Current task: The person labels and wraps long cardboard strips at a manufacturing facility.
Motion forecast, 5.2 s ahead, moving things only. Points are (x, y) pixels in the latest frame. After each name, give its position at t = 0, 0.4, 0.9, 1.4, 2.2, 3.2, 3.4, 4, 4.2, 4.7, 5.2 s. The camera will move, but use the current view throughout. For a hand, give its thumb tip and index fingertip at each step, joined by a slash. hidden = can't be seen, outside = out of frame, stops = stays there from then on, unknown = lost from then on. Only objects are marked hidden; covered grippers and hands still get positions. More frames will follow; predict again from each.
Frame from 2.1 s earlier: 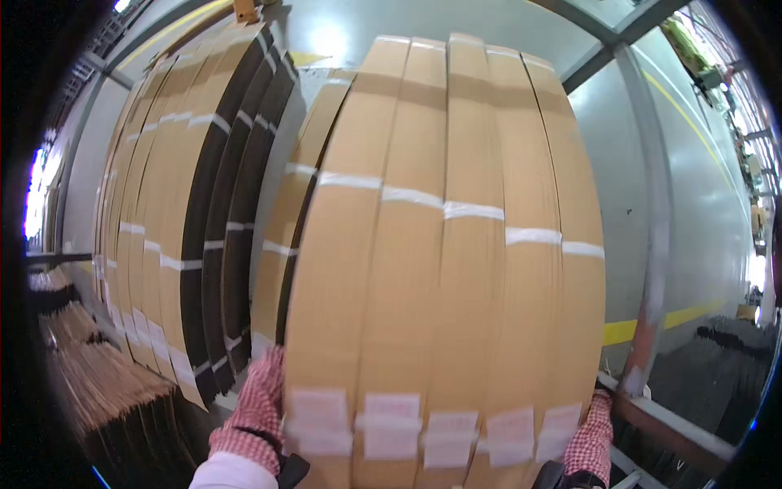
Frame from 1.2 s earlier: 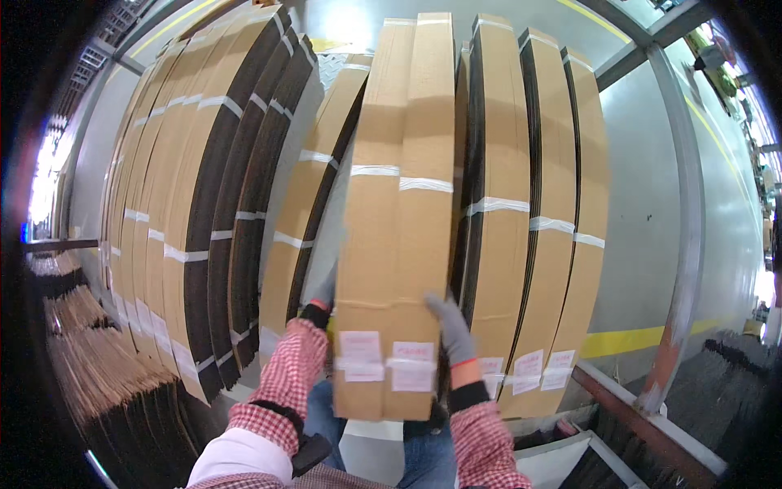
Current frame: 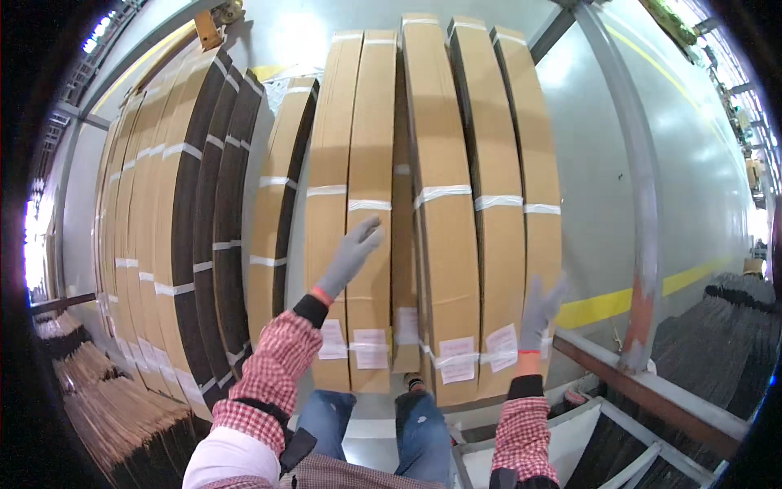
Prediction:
long strapped cardboard bundle: (326, 210) (326, 210) (326, 210) (326, 210) (350, 228) (412, 231) stops
long strapped cardboard bundle: (369, 214) (369, 214) (369, 214) (369, 214) (407, 231) hidden hidden hidden hidden hidden hidden
group of three strapped cardboard bundles: (499, 214) (516, 208) (505, 208) (501, 222) stops
long strapped cardboard bundle: hidden hidden hidden hidden (308, 229) (308, 229) (308, 229) (298, 253) (338, 264) (365, 256) (369, 214)
left hand: (388, 231)/(383, 218) (458, 198)/(436, 181) (419, 201)/(431, 200) (297, 259)/(295, 252) (349, 309)/(331, 274) (392, 301)/(372, 267) (316, 320)/(310, 312) (323, 377)/(310, 344) (356, 387)/(350, 358) (358, 283)/(348, 258) (369, 219)/(367, 215)
right hand: (539, 280)/(562, 272) (543, 292)/(547, 293) (543, 300)/(559, 297) (410, 335)/(417, 324) (408, 357)/(419, 343) (370, 426)/(372, 416) (356, 402)/(355, 395) (323, 403)/(326, 391) (364, 408)/(367, 398) (362, 413)/(363, 401) (372, 380)/(373, 373)

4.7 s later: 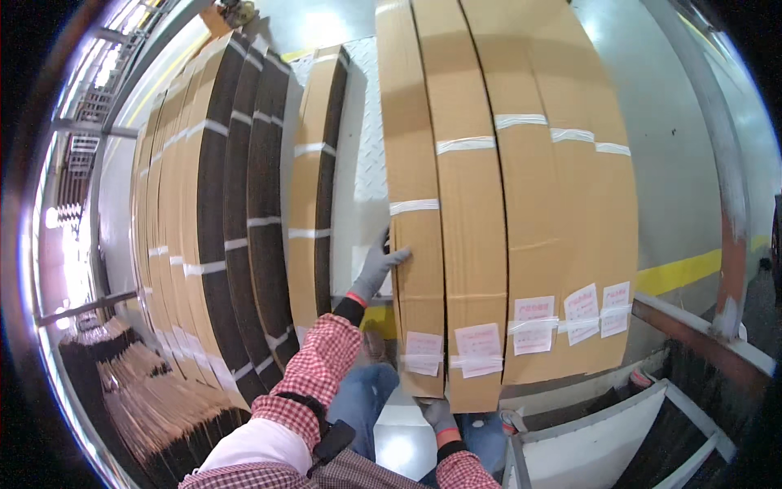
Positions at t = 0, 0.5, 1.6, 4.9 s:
long strapped cardboard bundle: (414, 208) (415, 165) (334, 251) hidden
left hand: (410, 248)/(397, 222) (417, 175)/(416, 174) outside outside
right hand: (417, 399)/(419, 385) (428, 363)/(430, 355) (359, 410)/(362, 408) outside

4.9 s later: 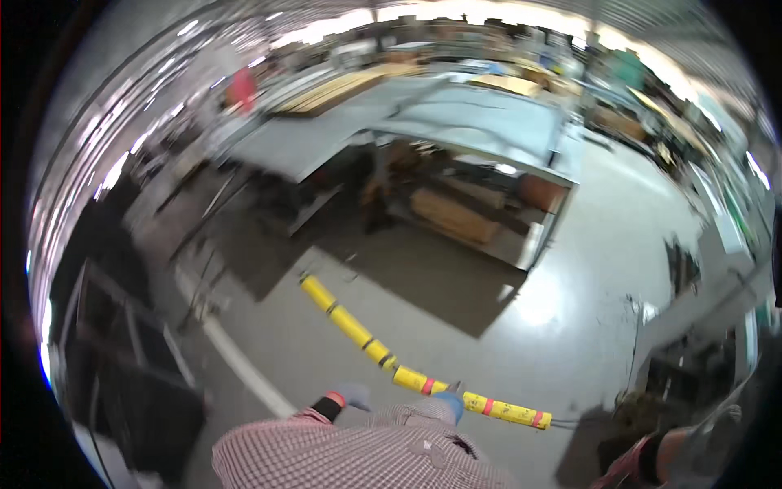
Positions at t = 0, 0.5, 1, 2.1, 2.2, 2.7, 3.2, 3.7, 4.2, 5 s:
stack of cardboard sheets: hidden (640, 93) (640, 93) (640, 93) (640, 93) (640, 93) (640, 93) (636, 92) (632, 85) (628, 82)
left hand: (375, 400)/(376, 391) (597, 200)/(597, 197) (588, 184)/(585, 184) (614, 115)/(613, 117) (621, 112)/(619, 114) (623, 113)/(620, 114) (624, 95)/(620, 96) (628, 94)/(624, 94) (622, 91)/(618, 91) (588, 84)/(586, 82)

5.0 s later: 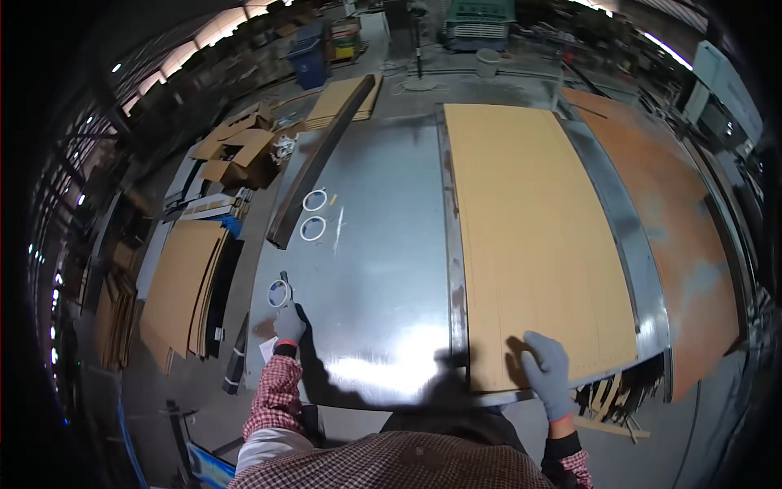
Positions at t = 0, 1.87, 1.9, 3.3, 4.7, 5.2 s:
stack of cardboard sheets: (538, 238) (548, 264) (553, 261) (549, 260) (560, 255) (560, 255)
black-handled knife: (287, 291) hidden hidden (532, 232) stops
left hand: (295, 316)/(289, 303) (620, 316)/(613, 291) (619, 316)/(611, 291) (605, 333)/(604, 314) (584, 319)/(586, 302) (598, 329)/(602, 312)
right hand: (526, 355)/(528, 340) (605, 377)/(607, 374) (602, 378)/(604, 374) (612, 339)/(601, 341) (607, 401)/(606, 394) (566, 471)/(565, 472)

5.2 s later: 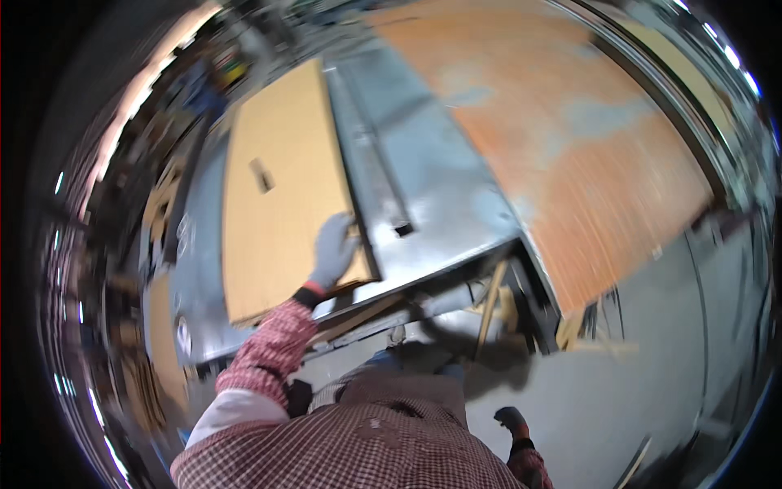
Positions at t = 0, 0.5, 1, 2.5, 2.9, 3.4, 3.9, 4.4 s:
stack of cardboard sheets: (283, 183) (283, 183) (268, 198) (278, 199) stops
bunch of long cardboard strips: hidden hidden hidden (426, 408) (274, 384) (247, 355) (254, 383) (240, 357)
left hand: (345, 241)/(340, 221) (360, 252)/(352, 229) (351, 237)/(356, 222) (399, 386)/(425, 365) (205, 330)/(226, 325) (222, 310)/(235, 312) (246, 295)/(267, 289) (241, 266)/(256, 259)
right hand: (487, 409)/(487, 410) (370, 204)/(375, 178) (372, 244)/(375, 253) outside outside/(424, 482) outside outside outside

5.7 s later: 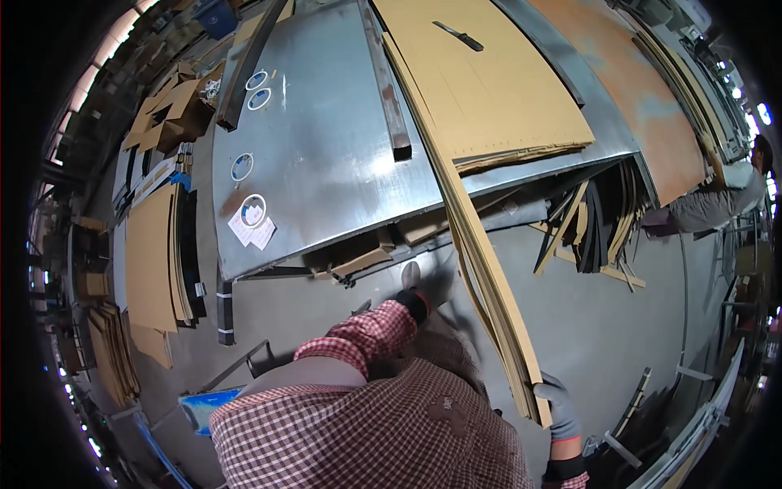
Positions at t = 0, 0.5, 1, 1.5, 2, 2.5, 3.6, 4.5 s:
stack of cardboard sheets: (483, 67) (483, 67) (483, 67) (483, 67) (483, 67) (483, 67) (457, 47) (406, 41)
bunch of long cardboard strips: (470, 232) (464, 226) (451, 180) (424, 135) (415, 95) (404, 82) hidden hidden
long square metal bar: (385, 73) (385, 73) (385, 73) (385, 73) (392, 80) (387, 76) (374, 49) (334, 44)
long square metal bar: (546, 49) (546, 49) (546, 49) (546, 49) (546, 49) (546, 49) (523, 36) hidden
left hand: (452, 260)/(463, 265) (436, 186)/(457, 194) (438, 135)/(432, 135) (416, 172)/(405, 162) (425, 171)/(412, 154) (430, 181)/(407, 159) (397, 139)/(384, 142) (347, 112)/(322, 118)
right hand: (537, 388)/(519, 373) (520, 398)/(508, 383) (488, 344)/(480, 329) (471, 274)/(463, 261) (454, 200)/(449, 202) (448, 187)/(443, 193) (568, 119)/(569, 112) (424, 16)/(422, 5)

